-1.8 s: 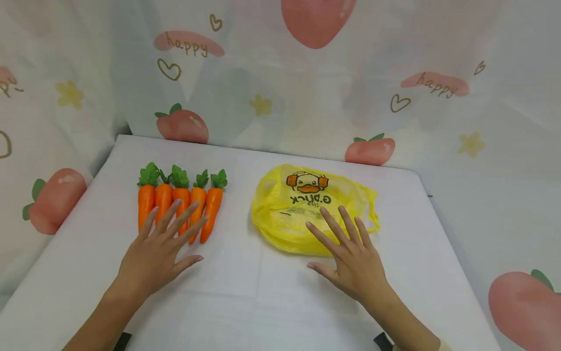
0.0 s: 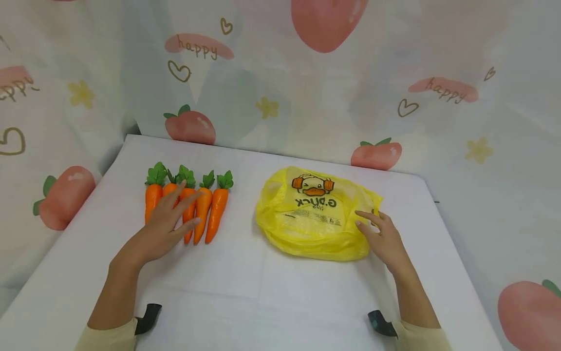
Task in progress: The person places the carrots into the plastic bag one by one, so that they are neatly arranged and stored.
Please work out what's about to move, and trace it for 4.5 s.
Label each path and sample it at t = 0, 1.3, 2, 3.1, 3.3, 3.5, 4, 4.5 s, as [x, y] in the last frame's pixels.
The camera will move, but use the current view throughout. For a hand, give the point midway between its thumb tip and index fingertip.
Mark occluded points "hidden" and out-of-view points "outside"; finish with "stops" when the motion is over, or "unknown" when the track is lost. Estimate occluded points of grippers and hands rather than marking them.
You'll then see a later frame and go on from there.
orange toy carrot: [153, 199] [153, 203] [150, 201] [193, 194] [202, 195] [217, 196] [251, 207] [289, 219]
yellow plastic bag with duck print: [316, 214] [316, 214] [309, 215] [301, 213] stops
left hand: [211, 207] [172, 199] [170, 198] [210, 192] [219, 193] [234, 197] [267, 207] [304, 220]
right hand: [366, 216] [364, 212] [360, 207] [350, 209] stops

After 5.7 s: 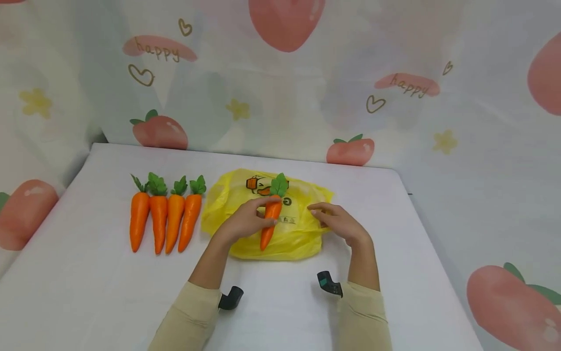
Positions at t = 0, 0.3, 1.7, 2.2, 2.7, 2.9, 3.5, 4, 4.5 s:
orange toy carrot: [272, 214] [276, 212] [292, 207] stops
left hand: [290, 211] [293, 207] [306, 202] [304, 203] [301, 201] [296, 200] [282, 199] [262, 217] [241, 230]

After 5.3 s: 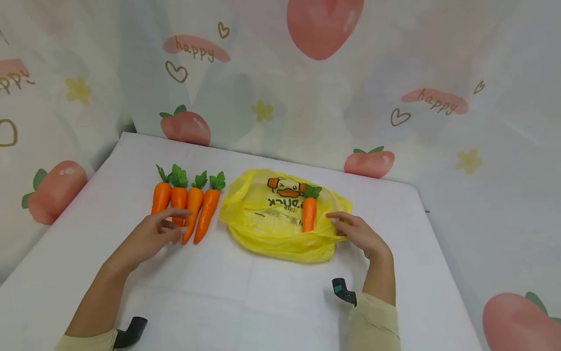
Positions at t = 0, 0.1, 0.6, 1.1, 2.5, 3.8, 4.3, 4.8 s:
orange toy carrot with thin leaves: [160, 200] [160, 200] [160, 200] [160, 200] [155, 203] [177, 213] [201, 223] [225, 227]
left hand: [200, 223] [194, 220] [168, 206] [165, 198] [171, 201] [194, 211] [218, 222] [242, 229]

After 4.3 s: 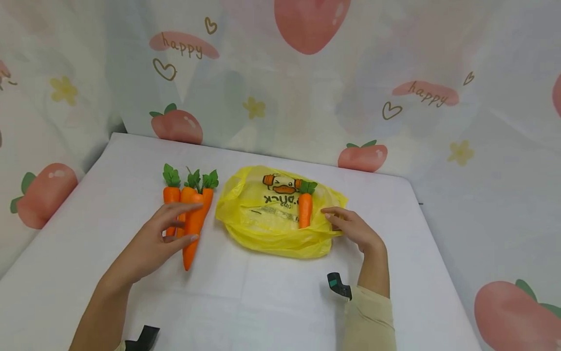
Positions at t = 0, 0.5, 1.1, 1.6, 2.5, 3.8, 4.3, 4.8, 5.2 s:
orange toy carrot with thin leaves: [194, 222] [218, 225] [247, 225] [261, 222] [270, 210] [286, 206] stops
left hand: [212, 221] [236, 227] [262, 228] [277, 223] [287, 209] [302, 202] [304, 204] stops

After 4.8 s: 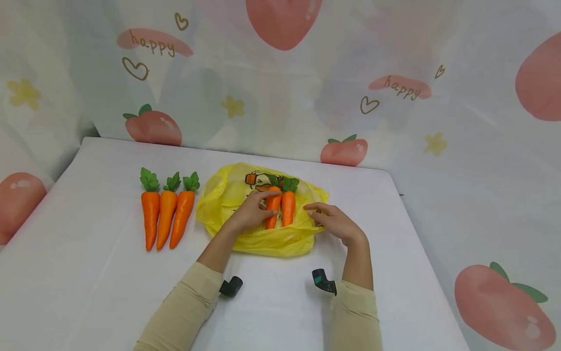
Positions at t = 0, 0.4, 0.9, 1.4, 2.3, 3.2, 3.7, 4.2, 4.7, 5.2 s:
left hand: [289, 203] [289, 203] [287, 201] [278, 196] [258, 207] [231, 221] [215, 225] [180, 220] [159, 216] [151, 211]

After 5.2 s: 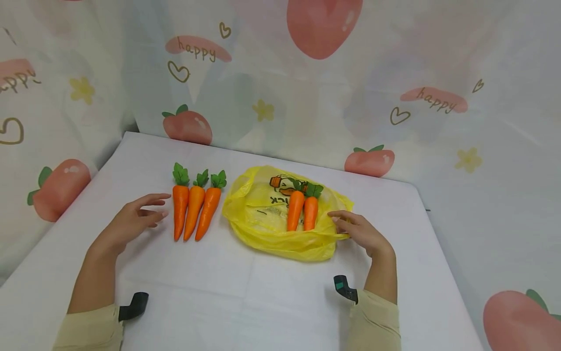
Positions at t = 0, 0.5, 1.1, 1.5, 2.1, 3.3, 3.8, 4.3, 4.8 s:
orange toy carrot: [181, 205] [181, 205] [182, 203] [180, 203] [177, 200] [181, 201] [185, 201] [190, 206] [203, 223]
left hand: [181, 203] [187, 201] [198, 201] [197, 202] [194, 200] [197, 204] [200, 201] [204, 206] [215, 224]

